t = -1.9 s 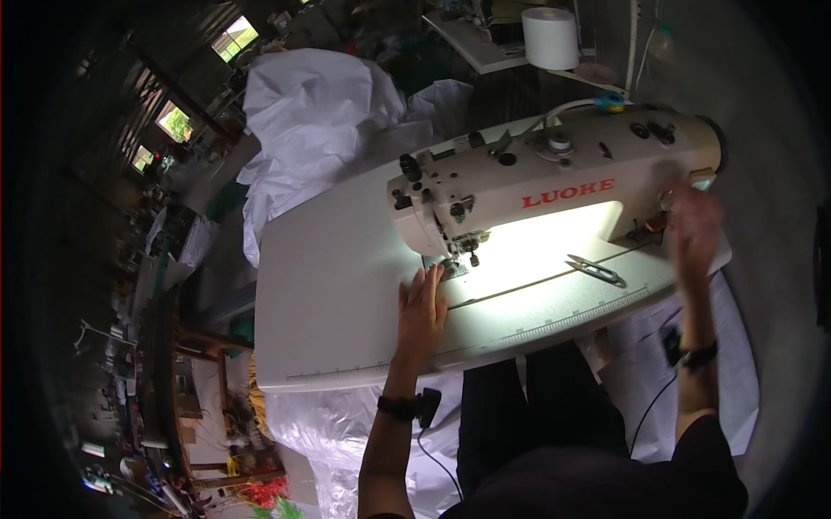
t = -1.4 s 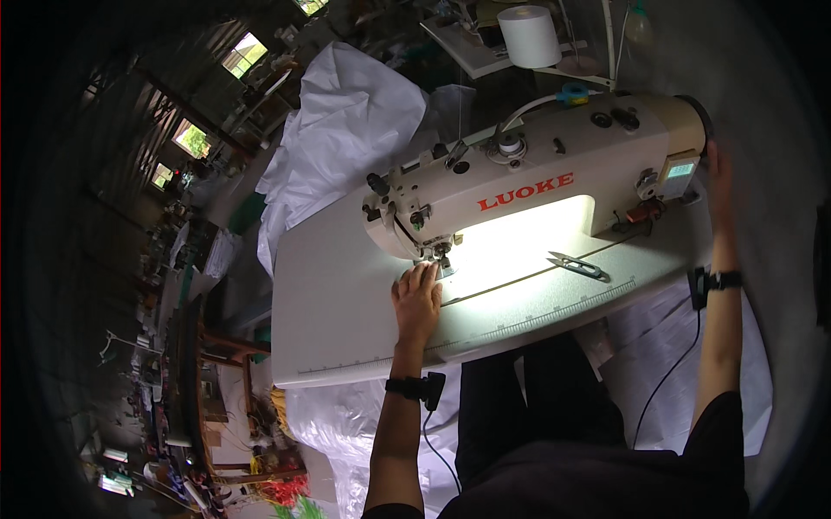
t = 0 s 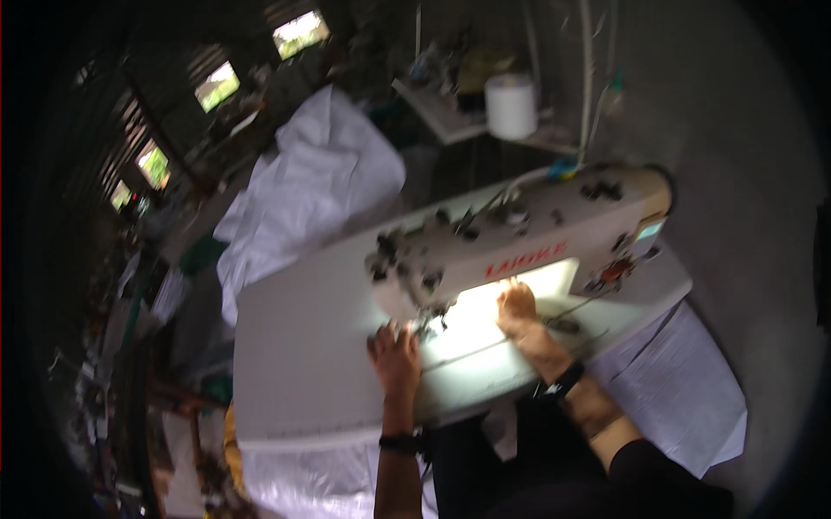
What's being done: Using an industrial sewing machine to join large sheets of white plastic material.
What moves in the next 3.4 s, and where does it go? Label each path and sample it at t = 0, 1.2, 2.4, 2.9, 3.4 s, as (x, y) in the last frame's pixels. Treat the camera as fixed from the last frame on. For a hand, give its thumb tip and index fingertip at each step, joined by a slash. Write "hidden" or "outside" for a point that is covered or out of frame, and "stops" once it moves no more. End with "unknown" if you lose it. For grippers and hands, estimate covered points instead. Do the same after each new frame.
white woven plastic sheet: outside outside outside (401, 506) (378, 427)
left hand: (413, 339)/(406, 327) (429, 441)/(425, 430) (347, 517)/(344, 506) (283, 495)/(280, 485) (310, 503)/(287, 504)
right hand: (496, 303)/(499, 294) (442, 402)/(440, 399) (427, 484)/(413, 480) (441, 472)/(441, 469) (400, 476)/(394, 463)

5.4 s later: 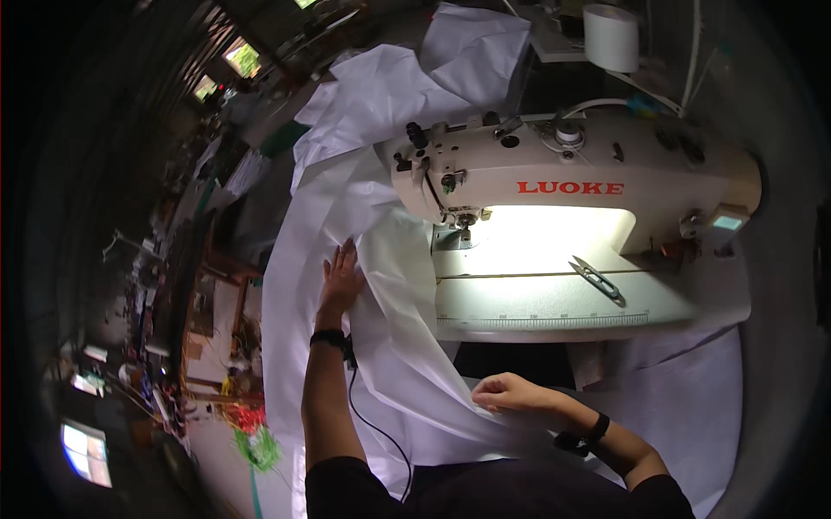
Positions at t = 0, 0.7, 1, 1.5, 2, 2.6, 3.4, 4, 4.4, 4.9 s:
white woven plastic sheet: (383, 318) (383, 324) (366, 327) (333, 320) (328, 334) (336, 295) (335, 298) (347, 307) (341, 308) (331, 308)
clear plastic sheet: (240, 368) (240, 368) (240, 368) (240, 368) (240, 368) (240, 368) (240, 368) (240, 368) (238, 362) (204, 381)
left hand: (363, 272)/(353, 244) (359, 281)/(359, 255) (433, 273)/(427, 242) (469, 334)/(465, 296) (274, 332)/(273, 326) (296, 233)/(287, 229) (285, 301)/(255, 292) (369, 341)/(367, 344) (340, 367)/(341, 369) (234, 386)/(234, 385)
right hand: (476, 405)/(476, 406) (503, 405)/(506, 406) (486, 380)/(491, 379) (403, 315)/(399, 305) (393, 254)/(398, 232) (334, 250)/(336, 226) (331, 238)/(326, 221) (320, 239)/(309, 227) (318, 242)/(308, 231) (317, 242)/(310, 222)

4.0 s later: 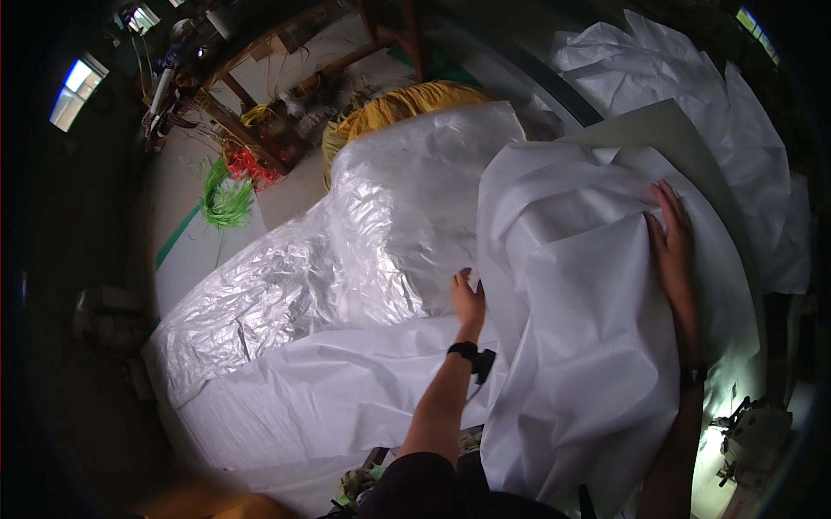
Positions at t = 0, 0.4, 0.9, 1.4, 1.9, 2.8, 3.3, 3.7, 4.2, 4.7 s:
white woven plastic sheet: (584, 318) (579, 311) (603, 336) hidden hidden (669, 488) outside outside outside outside
clear plastic sheet: (351, 253) (380, 239) (301, 364) (236, 503) hidden hidden hidden hidden hidden hidden
left hand: (482, 278)/(472, 272) (427, 268)/(424, 269) (300, 229)/(301, 226) unknown
right hand: (650, 217)/(656, 186) (646, 215)/(650, 186) (658, 228)/(670, 194) (323, 367)/(314, 322) (628, 505)/(614, 490) outside/(558, 504) outside (616, 496)/(598, 486) (603, 509)/(603, 496) (598, 508)/(632, 498)

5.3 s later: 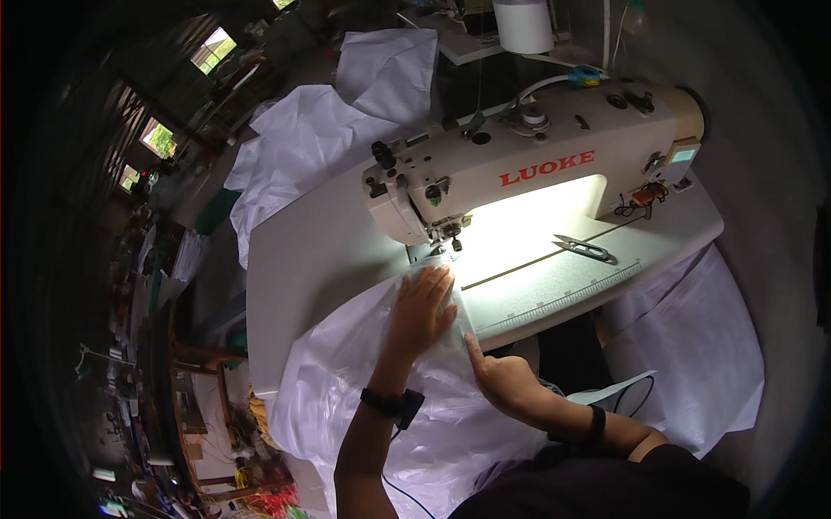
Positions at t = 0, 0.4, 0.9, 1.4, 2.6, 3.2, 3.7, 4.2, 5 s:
white woven plastic sheet: (377, 383) (375, 389) (379, 388) (379, 386) (379, 356) (363, 356) (364, 349) (372, 338) (372, 343)
clear plastic sheet: (409, 396) (410, 396) (412, 395) (405, 384) (388, 364) (378, 365) (373, 351) (380, 345) (380, 349)
left hand: (453, 308)/(449, 278) (448, 294)/(446, 266) (451, 312)/(447, 281) (423, 311)/(435, 285) (357, 417)/(342, 416) (289, 380)/(278, 375) (304, 343)/(293, 336) (395, 423)/(375, 411) (359, 402)/(340, 393)
right hand: (489, 372)/(473, 334) (487, 355)/(471, 320) (487, 356)/(471, 322) (474, 345)/(463, 313) (509, 399)/(502, 396) (496, 407)/(483, 375) (483, 349)/(472, 320) (512, 399)/(509, 402) (518, 387)/(512, 356)

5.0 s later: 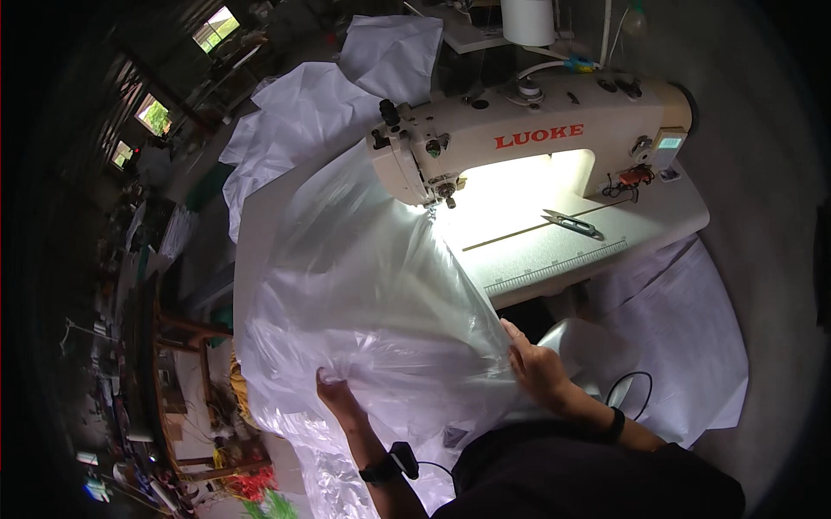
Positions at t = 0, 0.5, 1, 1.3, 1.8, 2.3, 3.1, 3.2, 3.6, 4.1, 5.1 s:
white woven plastic sheet: (364, 298) (349, 281) (363, 299) (360, 300) (350, 307) (355, 297) (347, 296) (348, 297) (357, 301) (367, 297) (334, 299)
clear plastic sheet: (370, 311) (356, 288) (363, 299) (360, 300) (351, 313) (355, 297) (348, 303) (349, 303) (357, 307) (368, 304) (332, 279)
left hand: (344, 368)/(325, 359) (276, 319)/(262, 302) (304, 270)/(300, 255) (310, 282)/(298, 265) (491, 377)/(487, 375) (344, 310)/(321, 287) (402, 358)/(395, 320) (389, 371)/(379, 338) (507, 376)/(499, 381) (451, 450)/(457, 448) (260, 344)/(252, 335)
right hand: (506, 355)/(502, 322) (476, 327)/(462, 293) (485, 379)/(483, 355) (501, 381)/(498, 361) (490, 347)/(488, 329) (482, 330)/(471, 296) (496, 357)/(501, 336) (510, 365)/(510, 357) (533, 361)/(527, 354) (537, 342)/(527, 312) (447, 269)/(446, 246)

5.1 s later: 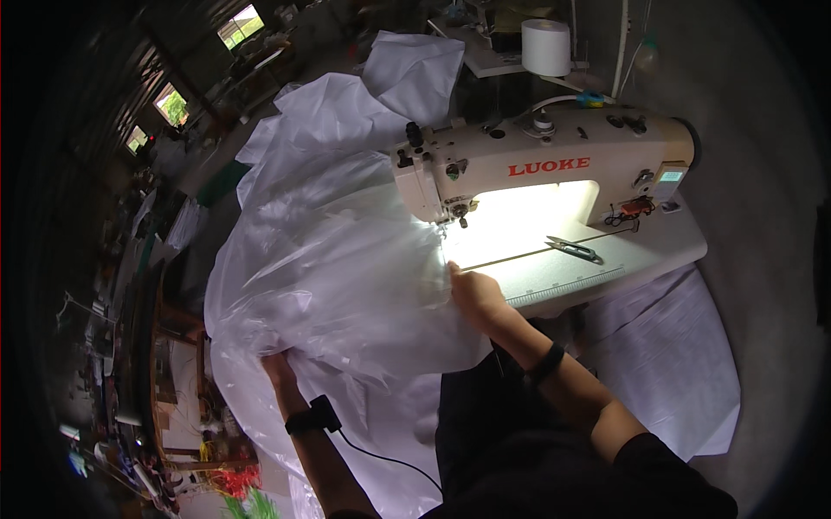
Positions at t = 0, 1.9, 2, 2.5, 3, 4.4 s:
white woven plastic sheet: (344, 305) (346, 309) (353, 290) (329, 253) (319, 271) (326, 263)
clear plastic sheet: (344, 285) (346, 276) (355, 257) (329, 247) (319, 264) (331, 270)
left hand: (266, 341)/(259, 332) (260, 315)/(237, 307) (265, 280)/(240, 273) (255, 303)/(241, 300) (329, 303)/(329, 282) (451, 266)/(450, 257)
right hand: (454, 285)/(455, 263) (471, 312)/(464, 286) (476, 296)/(468, 271) (457, 276)/(455, 265) (448, 280)/(445, 269) (461, 265)/(467, 266)

